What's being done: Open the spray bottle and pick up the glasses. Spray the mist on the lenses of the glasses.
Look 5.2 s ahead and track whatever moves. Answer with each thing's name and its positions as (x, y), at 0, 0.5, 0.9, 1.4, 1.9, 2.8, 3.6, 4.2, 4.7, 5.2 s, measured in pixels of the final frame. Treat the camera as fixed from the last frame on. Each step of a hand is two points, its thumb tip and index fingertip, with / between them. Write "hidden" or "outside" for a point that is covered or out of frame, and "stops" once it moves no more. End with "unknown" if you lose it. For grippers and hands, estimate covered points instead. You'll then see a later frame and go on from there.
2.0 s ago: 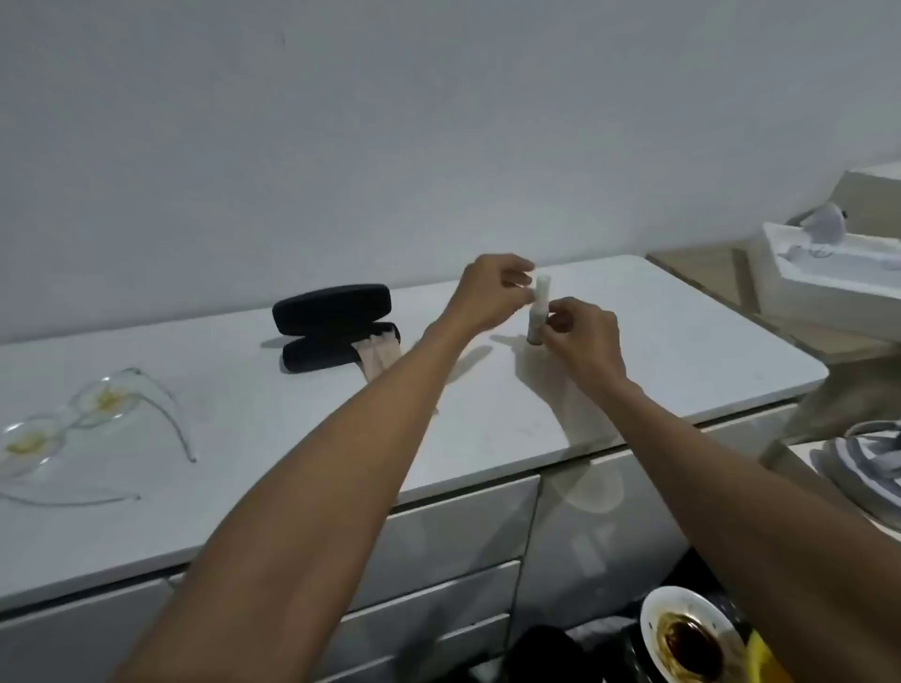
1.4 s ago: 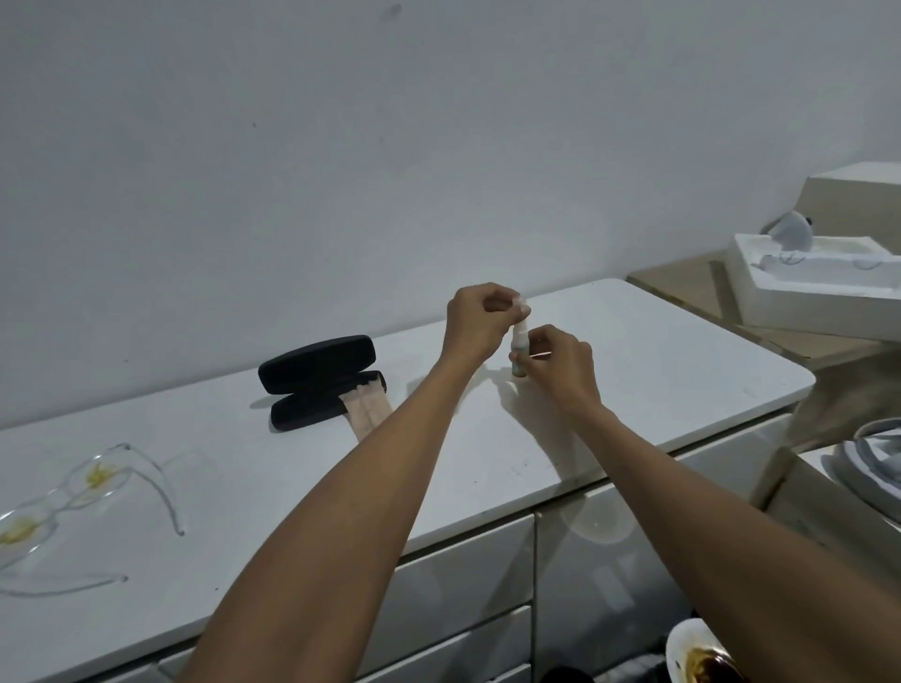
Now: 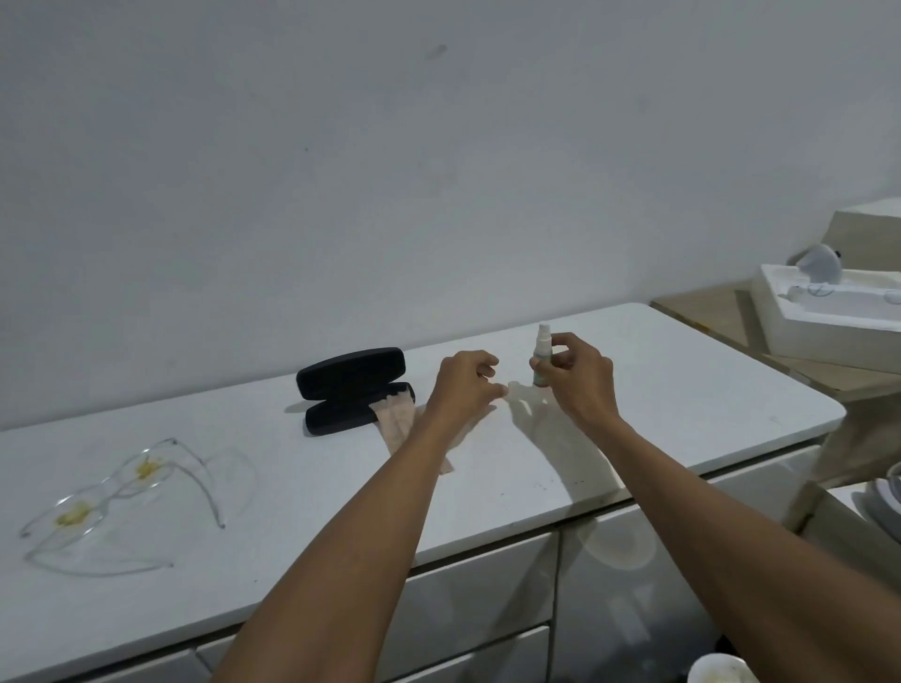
small spray bottle: (542, 356) (398, 321) (225, 374) (189, 398) (260, 394) (204, 434) (157, 445) (157, 446) (97, 464) (74, 470)
clear-framed glasses: (110, 489) (110, 489) (110, 489) (116, 485) (113, 490) (130, 443) (112, 434) (104, 434) (109, 433) (100, 431)
left hand: (501, 392)/(493, 367) (328, 368)/(322, 342) (9, 488)/(57, 452) (44, 554)/(51, 538) (36, 524)/(33, 518) (36, 479)/(22, 473) (6, 476)/outside outside outside outside
right hand: (536, 360)/(539, 348) (386, 323)/(399, 295) (210, 382)/(208, 320) (176, 404)/(170, 339) (247, 398)/(233, 358) (200, 438)/(176, 396) (147, 439)/(117, 401) (146, 438)/(126, 417) (80, 459)/(49, 418) (61, 467)/(32, 423)

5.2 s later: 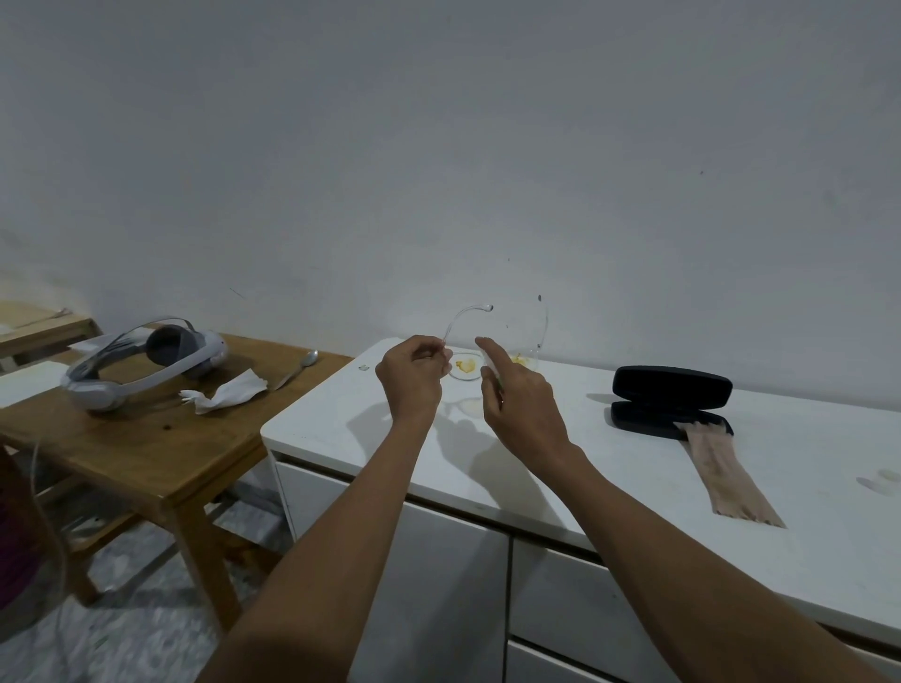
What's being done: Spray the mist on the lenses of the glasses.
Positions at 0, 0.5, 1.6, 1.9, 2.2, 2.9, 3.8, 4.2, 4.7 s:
small spray bottle: (493, 376) (530, 377) (527, 378) (524, 375) (523, 374) (488, 379) (554, 364) (727, 352) outside
clear-framed glasses: (487, 358) (485, 357) (484, 345) (487, 344) (490, 347) (492, 344) (498, 344) (558, 351) (639, 368)
left hand: (443, 356)/(442, 350) (437, 356)/(437, 351) (438, 341)/(435, 333) (440, 340)/(437, 333) (444, 343)/(441, 335) (444, 339)/(439, 333) (448, 341)/(446, 335) (508, 348)/(506, 341) (586, 359)/(585, 353)
right hand: (489, 371)/(481, 337) (523, 383)/(524, 336) (519, 379)/(520, 346) (515, 373)/(516, 343) (515, 372)/(515, 345) (479, 378)/(486, 347) (548, 371)/(550, 358) (708, 350)/(727, 329) outside

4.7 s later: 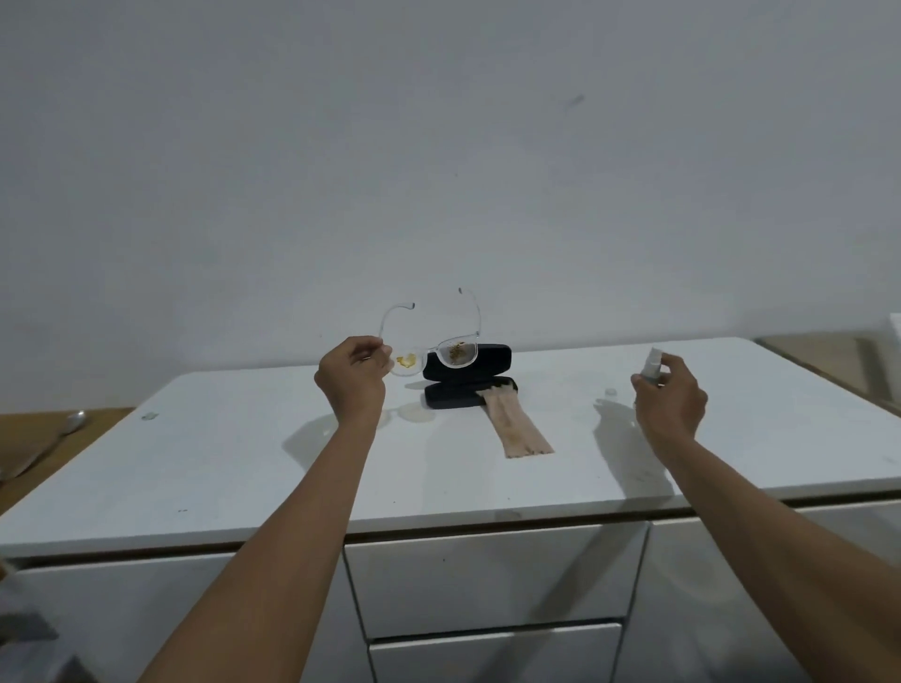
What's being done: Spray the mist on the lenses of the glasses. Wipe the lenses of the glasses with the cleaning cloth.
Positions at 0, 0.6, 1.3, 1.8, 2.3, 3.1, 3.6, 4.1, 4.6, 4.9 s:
small spray bottle: (650, 373) (647, 381) (643, 392) stops
clear-framed glasses: (429, 352) (420, 351) (403, 358) (393, 360) (396, 347) (399, 314) (378, 344) (394, 316) (378, 329) (371, 340)
beige cleaning cloth: (515, 423) (515, 423) (498, 407) (463, 400) (420, 366) (415, 317) (409, 371) (417, 321) (405, 350) (408, 369)
left hand: (384, 353)/(381, 348) (372, 354)/(370, 349) (355, 365)/(353, 358) (346, 365)/(346, 359) (348, 352)/(349, 351) (347, 322)/(349, 322) (322, 345)/(319, 342) (337, 324)/(337, 327) (321, 328)/(322, 327) (313, 335)/(311, 335)
right hand: (639, 378)/(651, 361) (580, 356)/(586, 326) (509, 429)/(499, 431) (476, 377)/(461, 390) (425, 340)/(412, 366) (422, 296)/(424, 287) (406, 350)/(398, 357) (423, 299)/(421, 305) (395, 330)/(392, 337) (407, 344)/(404, 357)

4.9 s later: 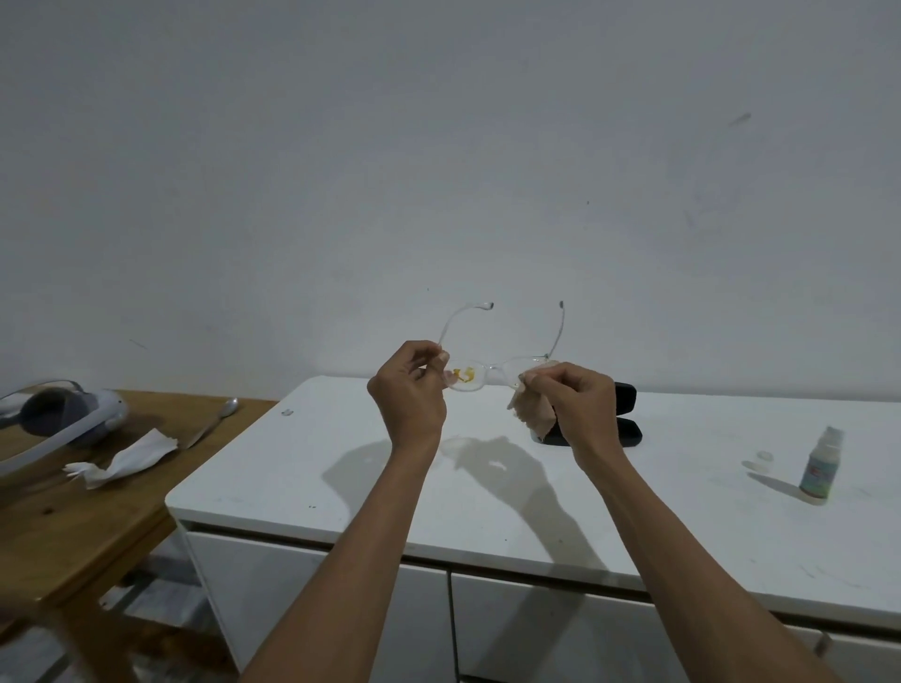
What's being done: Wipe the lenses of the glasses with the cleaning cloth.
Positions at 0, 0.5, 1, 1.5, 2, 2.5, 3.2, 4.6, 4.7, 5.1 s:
clear-framed glasses: (496, 369) (525, 345) (507, 360) (503, 360) (524, 341) (500, 372) (525, 342) (542, 362) (539, 359) (523, 379)
beige cleaning cloth: (532, 404) (540, 348) (523, 374) (524, 370) (542, 343) (525, 391) (545, 338) (556, 354) (553, 354) (557, 389)
left hand: (441, 360)/(440, 359) (471, 347)/(474, 348) (451, 359)/(455, 358) (449, 357)/(451, 359) (467, 342)/(470, 343) (442, 359)/(442, 357) (469, 346)/(470, 347) (489, 375)/(488, 372) (488, 373)/(486, 373) (469, 383)/(469, 383)
right hand: (532, 377)/(528, 390) (548, 328)/(548, 331) (531, 358)/(519, 357) (533, 362)/(521, 350) (558, 331)/(551, 331) (529, 376)/(522, 378) (559, 324)/(556, 317) (571, 343)/(564, 342) (564, 344)/(557, 343) (566, 373)/(557, 374)

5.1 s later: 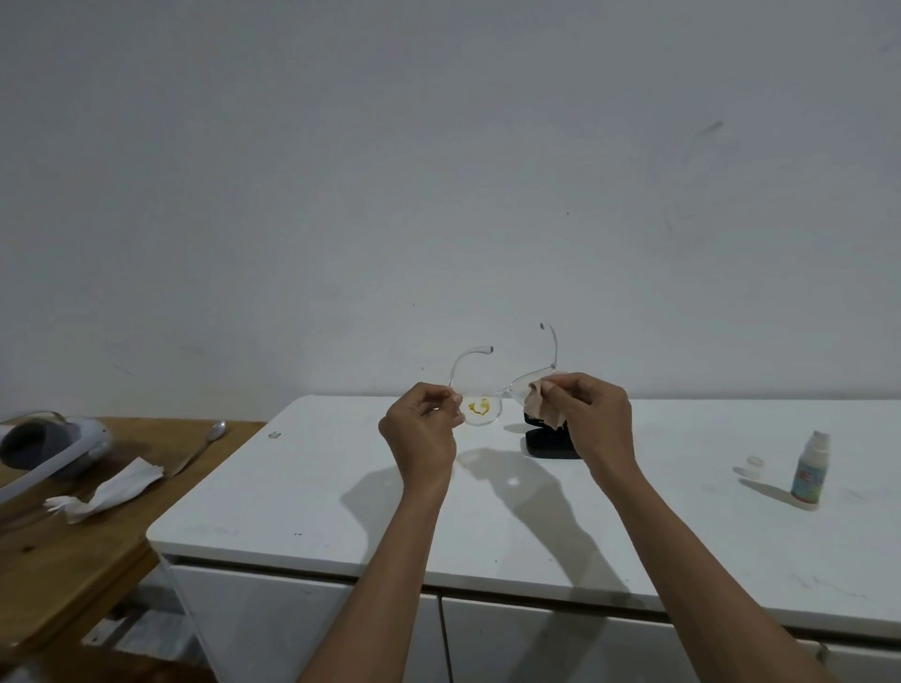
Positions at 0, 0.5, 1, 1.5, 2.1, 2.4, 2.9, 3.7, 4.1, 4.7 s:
clear-framed glasses: (507, 394) (505, 378) (508, 366) (494, 395) (511, 361) (504, 393) (515, 368) (479, 391) (476, 393) (491, 375)
beige cleaning cloth: (542, 403) (486, 417) (481, 396) (478, 429) (488, 394) (482, 428) (482, 390) (457, 428) (457, 425) (469, 406)
left hand: (453, 400)/(453, 401) (459, 391)/(461, 392) (460, 384)/(464, 384) (449, 400)/(449, 402) (464, 383)/(467, 385) (455, 396)/(453, 398) (463, 381)/(466, 383) (429, 393)/(429, 397) (429, 398)/(430, 404) (450, 395)/(452, 397)
right hand: (550, 386)/(541, 388) (499, 404)/(494, 397) (484, 382)/(480, 375) (487, 417)/(473, 419) (486, 382)/(478, 378) (482, 412)/(473, 421) (494, 376)/(483, 374) (459, 410)/(449, 411) (455, 410)/(456, 405) (476, 393)/(475, 385)

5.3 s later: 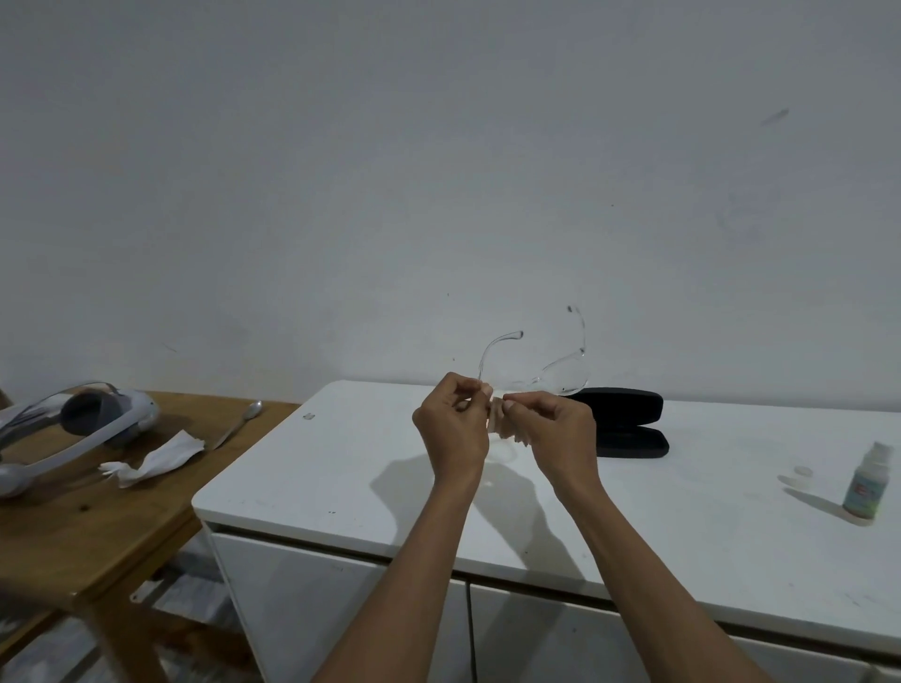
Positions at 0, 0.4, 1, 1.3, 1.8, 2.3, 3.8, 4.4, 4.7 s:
clear-framed glasses: (535, 384) (550, 358) (528, 396) (522, 392) (512, 390) (532, 384) (424, 410) (413, 428) (413, 433)
beige cleaning cloth: (503, 420) (499, 422) (493, 425) (506, 432) (554, 416) (547, 387) (552, 426) (540, 425) (546, 416)
left hand: (482, 391)/(482, 396) (514, 382)/(513, 389) (472, 390)/(473, 396) (466, 388)/(470, 395) (456, 390)/(462, 397) (476, 387)/(481, 395) (382, 428)/(384, 419) (365, 450)/(377, 441) (360, 462)/(389, 409)
right hand: (513, 409)/(501, 409) (535, 372)/(532, 366) (496, 412)/(488, 408) (514, 417)/(504, 415) (563, 394)/(550, 395) (554, 374)/(555, 365) (558, 419)/(543, 425) (548, 418)/(532, 424) (551, 405)/(556, 381)

